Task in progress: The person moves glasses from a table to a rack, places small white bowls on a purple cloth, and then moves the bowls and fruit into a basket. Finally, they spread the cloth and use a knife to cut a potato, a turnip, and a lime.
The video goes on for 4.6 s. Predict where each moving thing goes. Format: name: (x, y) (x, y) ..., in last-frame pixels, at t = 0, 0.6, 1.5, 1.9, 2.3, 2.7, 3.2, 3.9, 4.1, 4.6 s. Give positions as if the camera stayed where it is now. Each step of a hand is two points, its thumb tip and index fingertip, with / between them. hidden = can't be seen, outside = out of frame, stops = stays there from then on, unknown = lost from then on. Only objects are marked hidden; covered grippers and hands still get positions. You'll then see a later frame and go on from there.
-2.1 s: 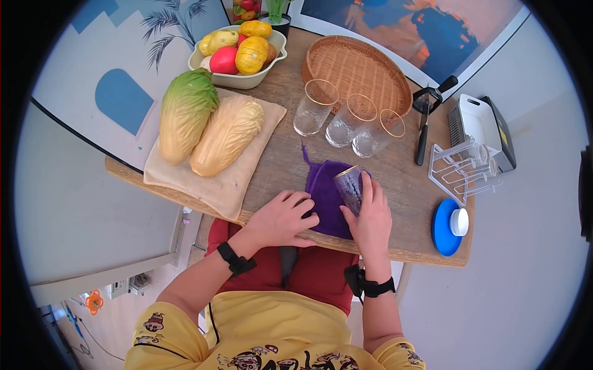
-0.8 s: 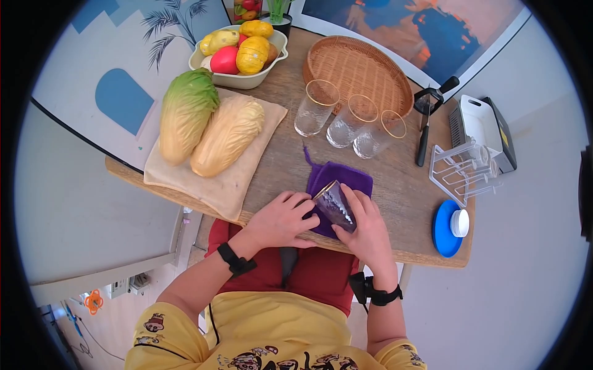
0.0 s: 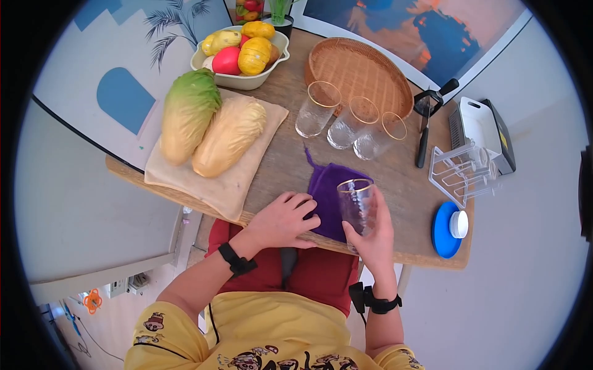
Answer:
clear gold-rimmed glass: (358, 211) (358, 205) (355, 205) (369, 197) (364, 205) (363, 199) (353, 208) (367, 212) (388, 215) (415, 168)
right hand: (342, 227)/(373, 186) (337, 217)/(376, 186) (334, 218)/(374, 188) (347, 207)/(388, 181) (343, 215)/(383, 188) (342, 208)/(381, 181) (332, 220)/(371, 189) (348, 222)/(387, 190) (375, 218)/(409, 192) (404, 168)/(430, 155)

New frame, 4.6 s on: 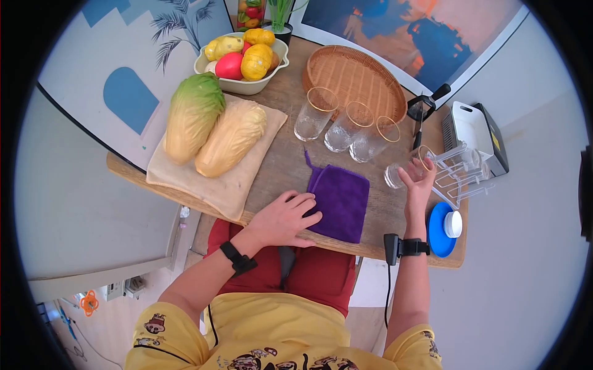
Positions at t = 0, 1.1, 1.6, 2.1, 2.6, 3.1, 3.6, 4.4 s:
clear gold-rimmed glass: (409, 169) (399, 154) stops
clear gold-rimmed glass: (465, 157) (465, 157) (466, 159) (478, 158) (445, 200) (341, 200) (341, 196) (350, 192)
right hand: (398, 169)/(423, 157) (452, 168)/(463, 151) (466, 153)/(479, 147) (482, 152)/(496, 144) (468, 215)/(479, 198) (345, 223)/(368, 207) (340, 221)/(357, 186) (346, 214)/(366, 181)

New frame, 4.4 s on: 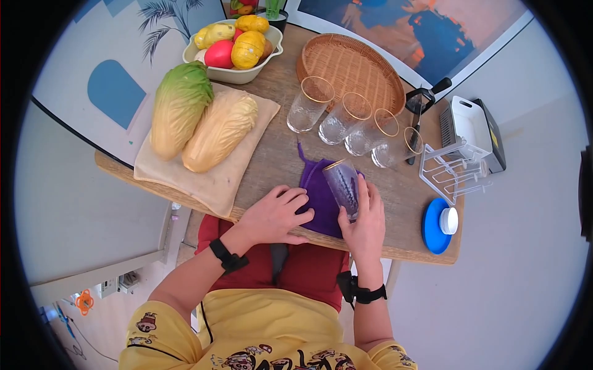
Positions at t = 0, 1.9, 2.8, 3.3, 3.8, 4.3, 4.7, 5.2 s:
clear gold-rimmed glass: (345, 188) (347, 188) (324, 203) (339, 189) (340, 191) (341, 189) (321, 199) (345, 186)
right hand: (340, 210)/(362, 176) (338, 209)/(363, 177) (318, 226)/(343, 190) (333, 207)/(355, 176) (333, 210)/(358, 178) (332, 208)/(358, 178) (320, 217)/(345, 185) (338, 201)/(364, 175)

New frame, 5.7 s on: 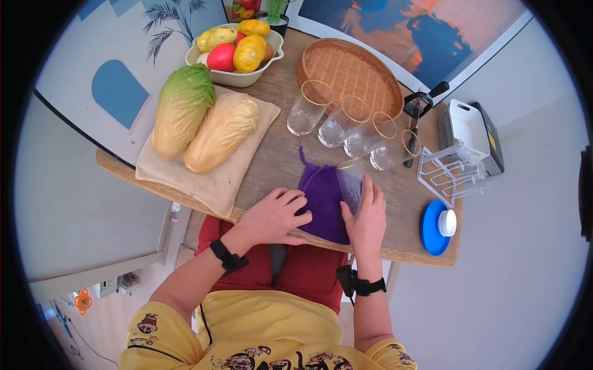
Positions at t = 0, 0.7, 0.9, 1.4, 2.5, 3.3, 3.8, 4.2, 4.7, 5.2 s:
clear gold-rimmed glass: (353, 187) (341, 186) (339, 199) (338, 188) (332, 195) (338, 188) (336, 206) (333, 188) (339, 185) (334, 195)
right hand: (345, 204)/(368, 176) (333, 204)/(358, 176) (331, 216)/(357, 187) (330, 208)/(356, 178) (328, 214)/(349, 183) (330, 207)/(355, 178) (330, 224)/(354, 193) (328, 206)/(351, 176) (332, 203)/(358, 176) (327, 213)/(353, 183)

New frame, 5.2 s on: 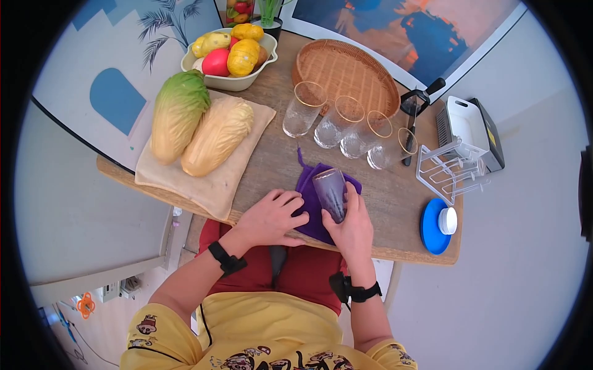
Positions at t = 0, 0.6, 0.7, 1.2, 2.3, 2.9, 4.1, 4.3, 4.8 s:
clear gold-rimmed glass: (331, 195) (330, 200) (337, 200) (338, 210) (322, 198) (340, 191) (334, 207) (330, 204) (337, 195)
right hand: (324, 213)/(349, 183) (326, 219)/(348, 188) (332, 213)/(355, 185) (332, 227)/(356, 196) (320, 217)/(341, 185) (331, 206)/(358, 178) (326, 219)/(351, 191) (323, 218)/(348, 189) (331, 205)/(356, 176)

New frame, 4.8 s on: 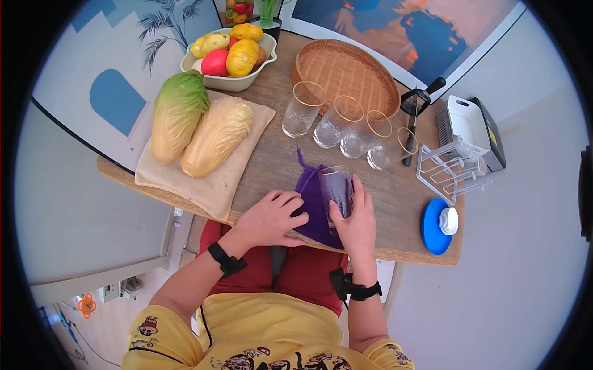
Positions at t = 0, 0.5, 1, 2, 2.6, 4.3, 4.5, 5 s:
right hand: (331, 205)/(356, 177) (323, 217)/(349, 186) (324, 202)/(350, 174) (330, 201)/(352, 173) (336, 203)/(362, 178) (324, 204)/(349, 176) (317, 206)/(341, 176) (332, 205)/(356, 177)

